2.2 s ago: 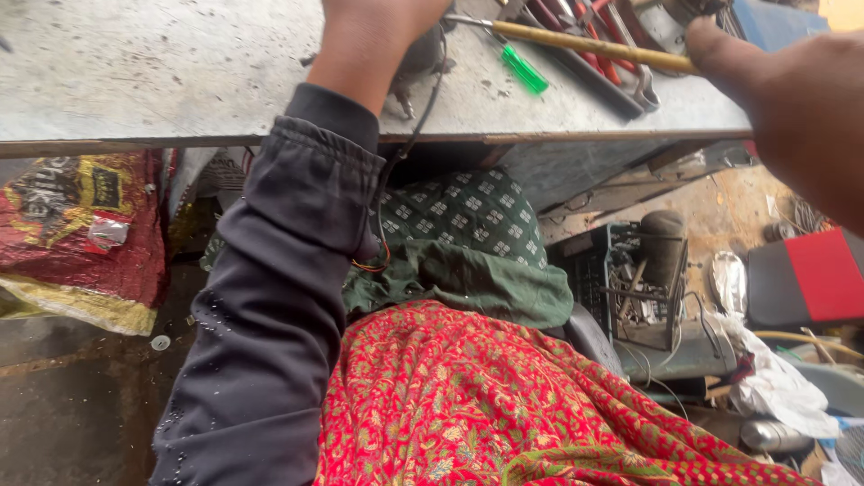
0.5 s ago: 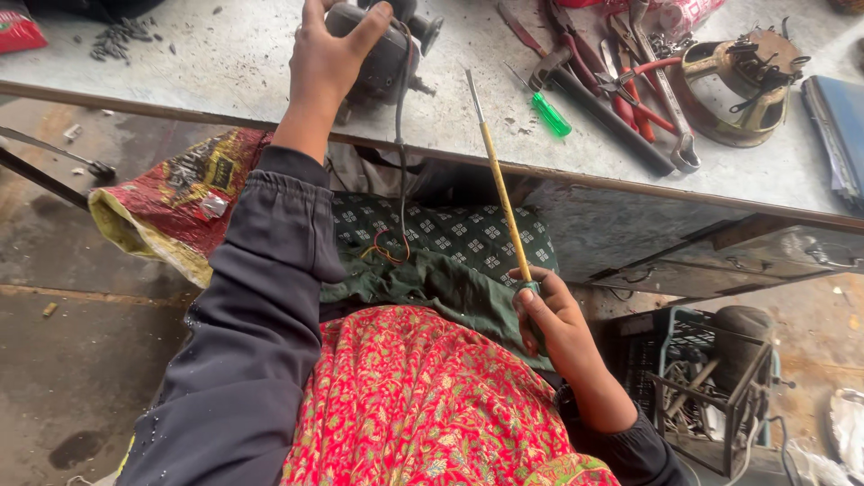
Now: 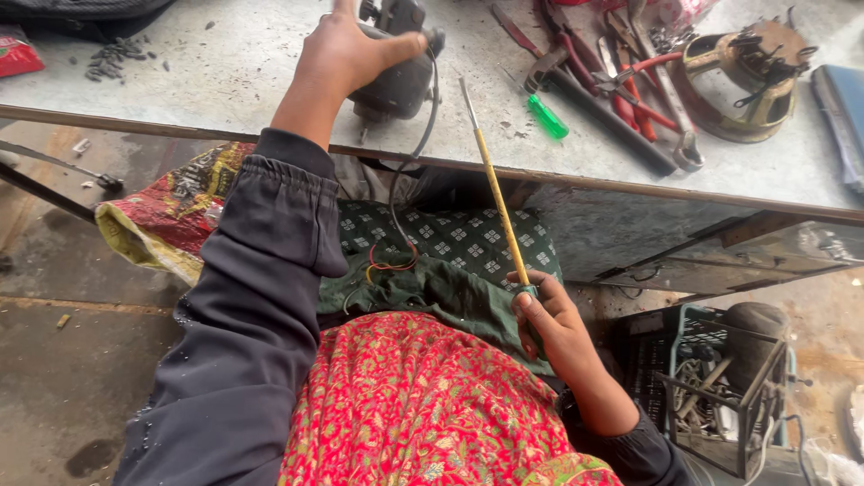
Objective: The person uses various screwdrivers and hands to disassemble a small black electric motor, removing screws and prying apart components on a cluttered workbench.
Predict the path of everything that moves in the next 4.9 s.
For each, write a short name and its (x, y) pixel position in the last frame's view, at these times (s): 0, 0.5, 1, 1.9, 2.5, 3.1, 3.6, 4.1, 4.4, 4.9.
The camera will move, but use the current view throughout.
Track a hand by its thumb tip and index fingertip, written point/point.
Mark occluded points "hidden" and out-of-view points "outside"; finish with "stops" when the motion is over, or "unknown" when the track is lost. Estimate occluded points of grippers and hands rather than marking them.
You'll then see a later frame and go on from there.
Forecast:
small black electric motor: (394, 70) (400, 103) (404, 109) (399, 110) (398, 115) (402, 114) (408, 120) (406, 121) (410, 115) (406, 104)
long yellow-shafted screwdriver with green handle: (502, 211) (503, 219) (492, 223) (495, 218) (495, 218) (497, 217) (534, 223) (543, 210) (546, 182) (568, 211)
left hand: (419, 51)/outside (424, 121)/(379, 40) (419, 109)/(394, 46) (422, 67)/(401, 53) (423, 68)/(407, 41) (438, 60)/(417, 39) (450, 66)/(431, 61) (444, 59)/(424, 50) (438, 49)/(420, 50) (403, 18)/(412, 47)
right hand: (524, 297)/(511, 278) (549, 311)/(518, 302) (541, 313)/(511, 299) (542, 316)/(518, 290) (540, 316)/(516, 290) (539, 313)/(514, 290) (591, 317)/(572, 274) (589, 313)/(592, 243) (612, 300)/(601, 229) (598, 314)/(591, 297)

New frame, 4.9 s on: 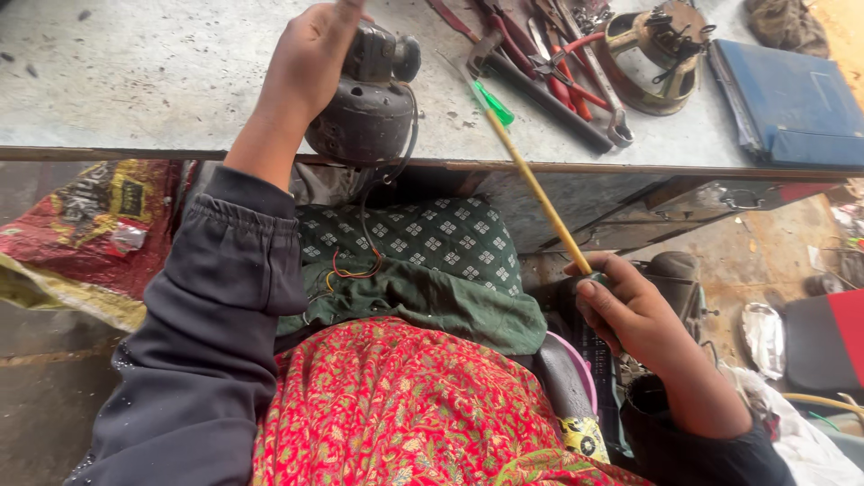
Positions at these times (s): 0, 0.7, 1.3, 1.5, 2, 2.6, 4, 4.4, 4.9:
small black electric motor: (365, 100) (380, 113) (381, 120) (390, 129) (392, 117) (348, 81) (342, 109) (350, 111) (350, 116)
long yellow-shafted screwdriver with green handle: (539, 193) (501, 202) (524, 202) (541, 202) (542, 184) (536, 161) (472, 147) (413, 68) (413, 68)
left hand: (355, 8)/(362, 37) (393, 71)/(379, 25) (427, 46)/(400, 49) (447, 46)/(422, 55) (429, 29)/(413, 53) outside/(317, 14) (367, 80)/(314, 34) (365, 71)/(354, 35) (367, 77)/(361, 42)
right hand: (579, 288)/(568, 272) (555, 301)/(538, 275) (576, 287)/(552, 263) (582, 280)/(561, 254) (588, 266)/(589, 216) (566, 239)/(569, 218) (516, 224)/(522, 186) (510, 84)/(526, 68) (501, 97)/(505, 90)

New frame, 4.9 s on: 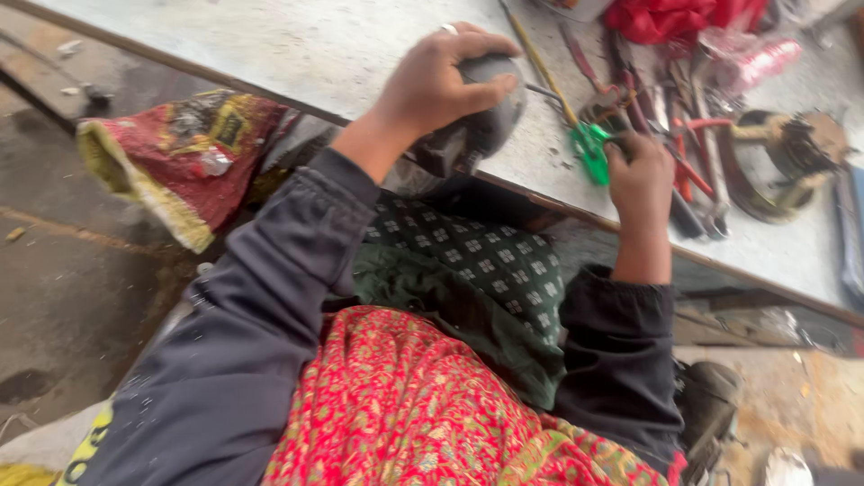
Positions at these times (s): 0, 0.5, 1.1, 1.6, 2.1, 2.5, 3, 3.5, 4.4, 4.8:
small black electric motor: (473, 119) (472, 124) (479, 131) (477, 130) (477, 138) (480, 138) (474, 136) (473, 134) (482, 120) (494, 100)
small green-handled screwdriver: (602, 135) (642, 165) (521, 216) (525, 209) (517, 206) (528, 193) (530, 193) (530, 194) (489, 187) (472, 172)
left hand: (506, 88)/(511, 53) (506, 86)/(509, 55) (516, 98)/(510, 65) (508, 97)/(516, 62) (509, 104)/(519, 68) (511, 104)/(522, 69) (513, 99)/(517, 64) (510, 99)/(514, 64) (506, 93)/(511, 57) (507, 92)/(511, 55)
right hand: (613, 146)/(619, 141) (659, 182)/(676, 158) (535, 229)/(532, 209) (527, 223)/(536, 199) (515, 224)/(507, 191) (528, 204)/(534, 183) (535, 206)/(529, 176) (528, 203)/(532, 172) (470, 173)/(473, 158) (467, 173)/(473, 152)

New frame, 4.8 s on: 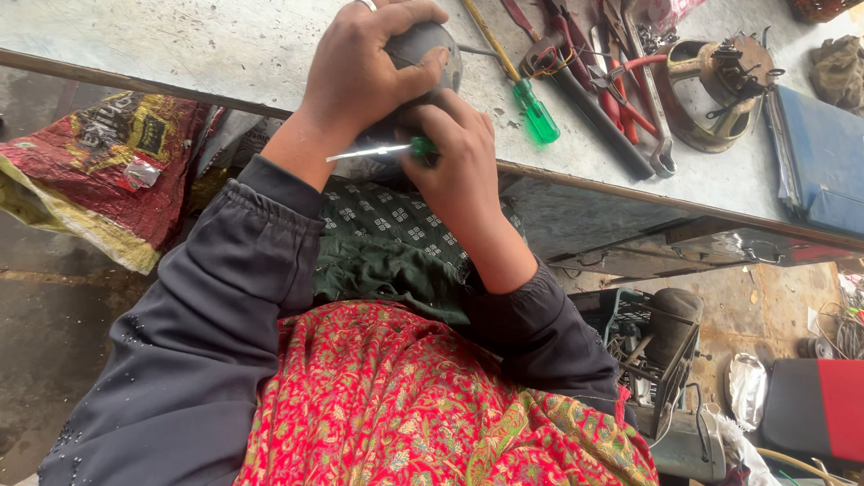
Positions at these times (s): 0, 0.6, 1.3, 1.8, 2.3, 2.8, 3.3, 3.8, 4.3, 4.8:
small black electric motor: (424, 68) (410, 99) stops
small green-handled screwdriver: (413, 147) (478, 192) (467, 181) (471, 179) (469, 173) (485, 147) (484, 142) (478, 162) (476, 169) (469, 165)
right hand: (409, 149)/(410, 127) (481, 223)/(487, 182) (481, 191)/(475, 174) (484, 189)/(480, 172) (483, 184)/(481, 165) (497, 151)/(506, 144) (535, 153)/(559, 107) (529, 172)/(533, 146) (493, 188)/(494, 167) (472, 176)/(472, 150)

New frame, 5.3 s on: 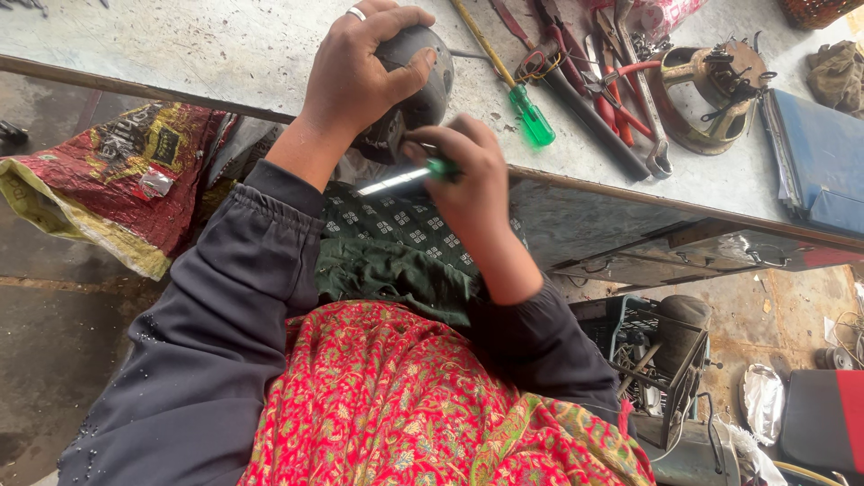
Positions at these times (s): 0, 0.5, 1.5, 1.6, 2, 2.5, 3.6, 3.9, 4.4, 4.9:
small black electric motor: (408, 99) (414, 82) (410, 98) (410, 98) (407, 99) (407, 100) (403, 100) (405, 100) (401, 95) (404, 83)
small green-handled screwdriver: (435, 169) (407, 156) (474, 170) (473, 170) (470, 173) (479, 156) (480, 147) (482, 151) (477, 155) (483, 150)
left hand: (428, 57)/(425, 22) (428, 58)/(426, 21) (430, 58)/(427, 23) (429, 57)/(426, 24) (427, 58)/(425, 24) (427, 58)/(425, 23) (424, 58)/(422, 25) (423, 58)/(421, 24) (424, 55)/(407, 3) (420, 175)/(409, 58)
right hand: (412, 150)/(419, 136) (406, 149)/(405, 126) (490, 186)/(492, 169) (493, 182)/(491, 170) (497, 177)/(489, 174) (490, 168)/(509, 137) (525, 165)/(539, 134) (521, 169)/(529, 139) (494, 168)/(499, 149) (489, 163)/(487, 135)

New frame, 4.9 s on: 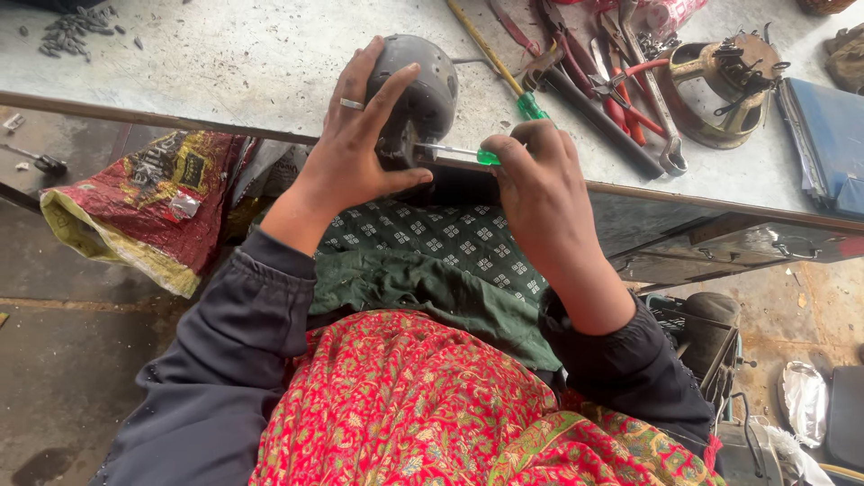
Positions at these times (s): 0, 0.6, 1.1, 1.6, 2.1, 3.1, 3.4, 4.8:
small black electric motor: (410, 100) (396, 107) (391, 102) (394, 101) (388, 100) (383, 94) (387, 90) (407, 96)
small green-handled screwdriver: (486, 158) (493, 172) (430, 163) (428, 147) (422, 147) (540, 138) (513, 134) (517, 186)
left hand: (430, 185)/(414, 77) (418, 183)/(392, 135) (414, 174)/(389, 135) (414, 178)/(389, 140) (410, 172)/(386, 143) (403, 168)/(384, 128) (403, 167)/(385, 124) (417, 156)/(400, 125)
right hand: (493, 170)/(489, 144) (478, 164)/(490, 145) (403, 148)/(413, 142) (409, 150)/(418, 136) (405, 152)/(412, 134) (524, 135)/(528, 127) (511, 135)/(518, 127) (483, 167)/(490, 137)

